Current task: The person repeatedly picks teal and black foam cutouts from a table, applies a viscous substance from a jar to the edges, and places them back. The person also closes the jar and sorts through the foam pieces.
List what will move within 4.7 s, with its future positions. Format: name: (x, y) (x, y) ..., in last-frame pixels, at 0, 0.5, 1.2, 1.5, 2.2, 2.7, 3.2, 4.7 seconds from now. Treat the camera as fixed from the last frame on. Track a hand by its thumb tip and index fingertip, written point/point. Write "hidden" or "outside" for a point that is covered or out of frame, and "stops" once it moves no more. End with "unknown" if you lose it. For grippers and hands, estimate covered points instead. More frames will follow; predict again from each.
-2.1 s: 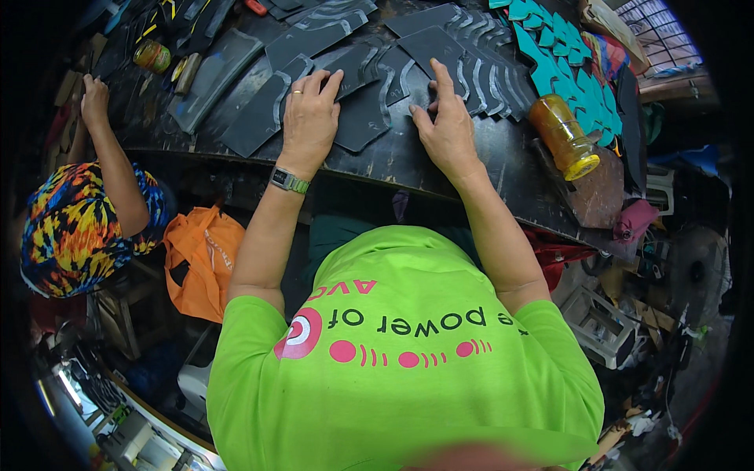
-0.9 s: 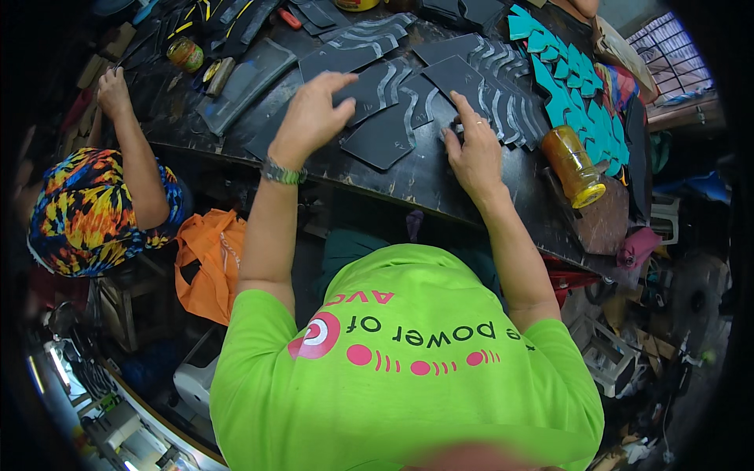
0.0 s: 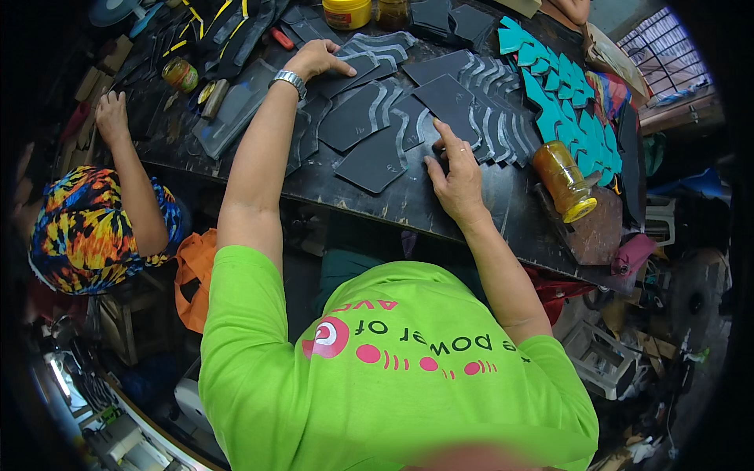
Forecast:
stack of black foam cutouts: (359, 61) (347, 42) (462, 161) (458, 178) (449, 181) (433, 171) (289, 163) (249, 182)
black foam cutout: hidden hidden hidden hidden (443, 205) (439, 204) (411, 132) hidden
black foam cutout: hidden hidden hidden hidden hidden hidden (309, 172) (284, 184)
left hand: (352, 76)/(336, 49) (345, 44)/(331, 23) (451, 177)/(447, 146) (426, 150)/(456, 154) (420, 150)/(454, 158) (410, 148)/(433, 149) (269, 164)/(293, 152) (246, 183)/(257, 167)
right hand: (430, 162)/(438, 121) (431, 162)/(438, 123) (469, 156)/(523, 122) (469, 158)/(518, 124) (463, 158)/(520, 121) (458, 184)/(497, 129) (446, 121)/(477, 85) (302, 123)/(311, 63)

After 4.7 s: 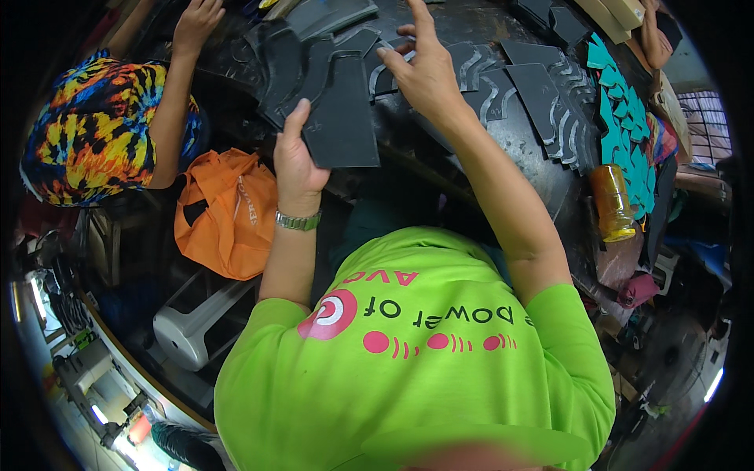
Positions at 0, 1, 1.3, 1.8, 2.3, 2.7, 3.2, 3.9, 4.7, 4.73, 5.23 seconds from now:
stack of black foam cutouts: (324, 100) (345, 89) (350, 93) (394, 105) (408, 102) (422, 109) (435, 117) (451, 125) (489, 153) (494, 153) (502, 152)
black foam cutout: (346, 115) (501, 84) (510, 103) (485, 122) hidden hidden hidden hidden hidden hidden hidden
black foam cutout: hidden (356, 104) (360, 109) (404, 123) (482, 127) stops
black foam cutout: hidden hidden hidden hidden hidden hidden hidden (406, 115) (420, 113) (411, 103) (329, 60)
left hand: (302, 103)/(318, 89) (323, 97)/(358, 88) (322, 102)/(365, 91) (365, 112)/(391, 106) (387, 115)/(424, 110) (397, 121)/(425, 116) (385, 120)/(422, 116) (422, 143)/(429, 123) (399, 134)/(406, 122) (391, 130)/(396, 117) (308, 65)/(292, 40)
right hand: (385, 56)/(414, 0) (526, 73)/(551, 51) (535, 90)/(557, 68) (515, 101)/(553, 72) (507, 120)/(536, 77) (495, 124)/(525, 81) (500, 127)/(533, 85) (499, 137)/(527, 94) (499, 157)/(529, 109) (504, 157)/(534, 110) (516, 154)/(544, 115)

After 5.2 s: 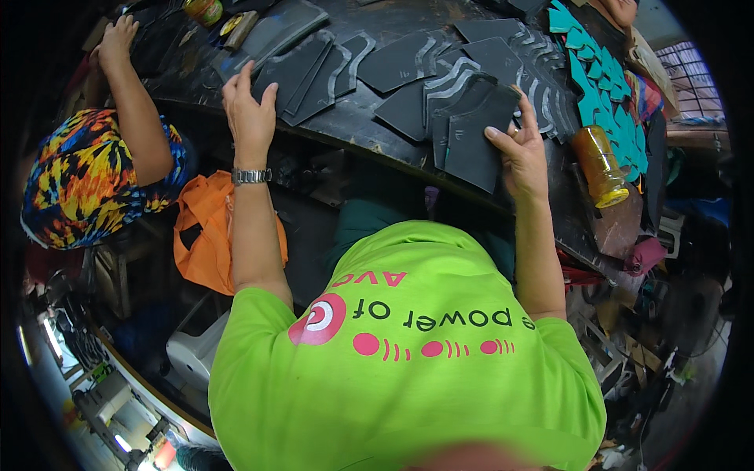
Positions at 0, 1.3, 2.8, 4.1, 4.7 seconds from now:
stack of black foam cutouts: (474, 132) (412, 24) stops
stack of teal-and-black foam cutouts: (621, 139) (621, 139) (606, 130) (660, 136) (540, 159)
left hand: (273, 80)/(254, 59) (369, 126)/(374, 115) (430, 132)/(439, 121) (530, 162)/(552, 133) (522, 149)/(546, 123)
right hand: (486, 131)/(510, 88) (508, 131)/(568, 56) (623, 144)/(653, 148) (674, 175)/(676, 152) (579, 172)/(598, 124)

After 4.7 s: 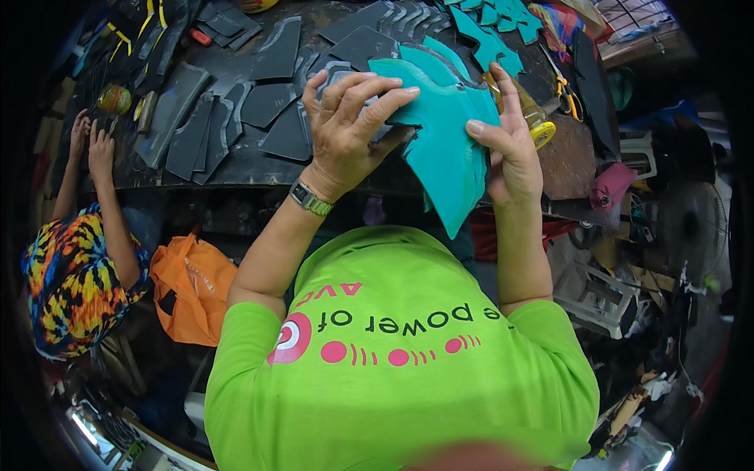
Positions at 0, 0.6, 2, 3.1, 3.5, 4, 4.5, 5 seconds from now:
stack of teal-and-black foam cutouts: (442, 130) (369, 75) (398, 133) (417, 138) (429, 141) (410, 141) (432, 150) (402, 128)
teal-and-black foam cutout: hidden hidden hidden (415, 134) (425, 136) (575, 138) (564, 126) (564, 126)
teal-and-black foam cutout: hidden hidden hidden hidden hidden hidden (443, 150) (551, 139)
left hand: (407, 129)/(413, 92) (381, 83)/(378, 76) (369, 128)/(381, 128) (408, 150)/(415, 138) (411, 155)/(416, 144) (416, 154)/(419, 149) (420, 162)/(429, 152) (398, 139)/(400, 129)
right hand: (469, 128)/(490, 67) (422, 157)/(483, 100) (439, 154)/(475, 90) (466, 152)/(503, 93) (478, 148)/(508, 100) (591, 147)/(614, 128) (482, 154)/(507, 103) (583, 150)/(620, 130)

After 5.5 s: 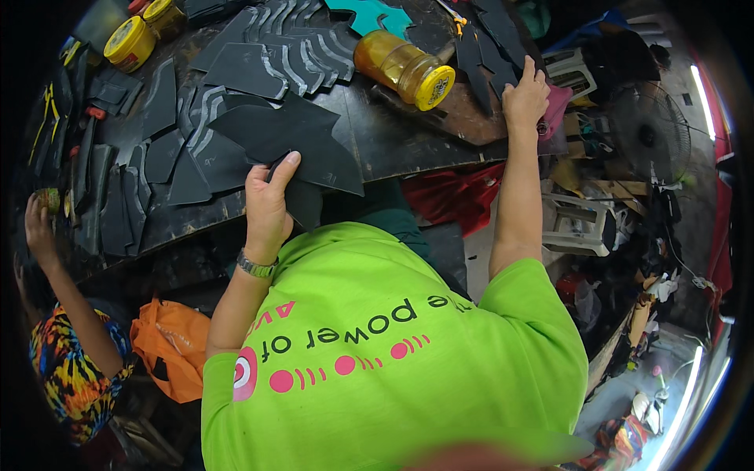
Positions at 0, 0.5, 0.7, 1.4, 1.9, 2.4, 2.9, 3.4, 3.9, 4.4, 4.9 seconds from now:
stack of teal-and-black foam cutouts: (289, 141) (289, 140) (290, 145) (308, 146) (320, 143) (284, 153) (291, 152) (299, 155) (320, 150) (519, 81) (501, 100)
teal-and-black foam cutout: (471, 65) (473, 49) (460, 48) (465, 79) stops
teal-and-black foam cutout: (295, 139) (294, 139) (301, 138) (311, 144) (321, 143) (513, 59) (512, 51) (493, 96) hidden hidden hidden
left hand: (292, 157)/(292, 146) (296, 158)/(297, 151) (297, 153)/(304, 150) (299, 162)/(305, 156) (307, 162)/(313, 155) (284, 154)/(289, 163) (292, 159)/(302, 161) (272, 148)/(311, 154) (264, 139)/(339, 146) (311, 179)/(316, 144) (289, 175)/(296, 154)
right hand: (514, 84)/(530, 59) (489, 86)/(491, 49) (463, 89)/(474, 51) (358, 140)/(362, 70) (358, 139)/(363, 79) (534, 71)/(558, 54) (520, 64)/(538, 60) (508, 93)/(527, 73) (455, 91)/(476, 39) (525, 79)/(559, 40) (512, 100)/(523, 76)

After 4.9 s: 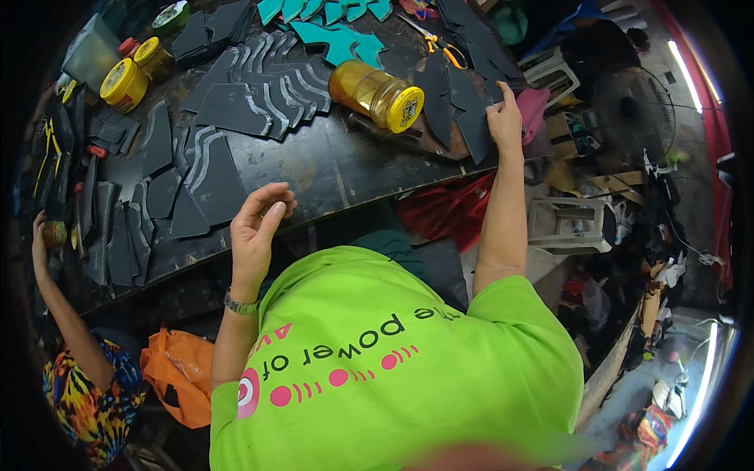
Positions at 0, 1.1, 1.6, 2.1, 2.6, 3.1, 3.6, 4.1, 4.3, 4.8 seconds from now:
small stack of teal-and-black foam cutouts: (342, 42) (337, 40) (355, 29) (341, 35) (303, 57) (263, 175) (293, 174) (251, 206) (257, 206) (267, 204)
teal-and-black foam cutout: hidden hidden hidden hidden hidden (267, 148) (294, 146) (522, 93) (496, 105) (463, 99)
left hand: (279, 206)/(284, 185) (317, 208)/(318, 196) (319, 205)/(319, 194) (292, 63)/(305, 42) (277, 37)/(327, 51) (260, 154)/(291, 142) (267, 156)/(300, 145) (219, 186)/(252, 161) (230, 183)/(262, 164) (244, 180)/(274, 165)
right hand: (490, 110)/(498, 84) (345, 48)/(338, 0) (370, 26)/outside (358, 35)/outside (354, 43)/outside (309, 127)/(312, 60) (327, 129)/(343, 64) (539, 107)/(573, 100) (514, 113)/(543, 103) (483, 105)/(511, 88)

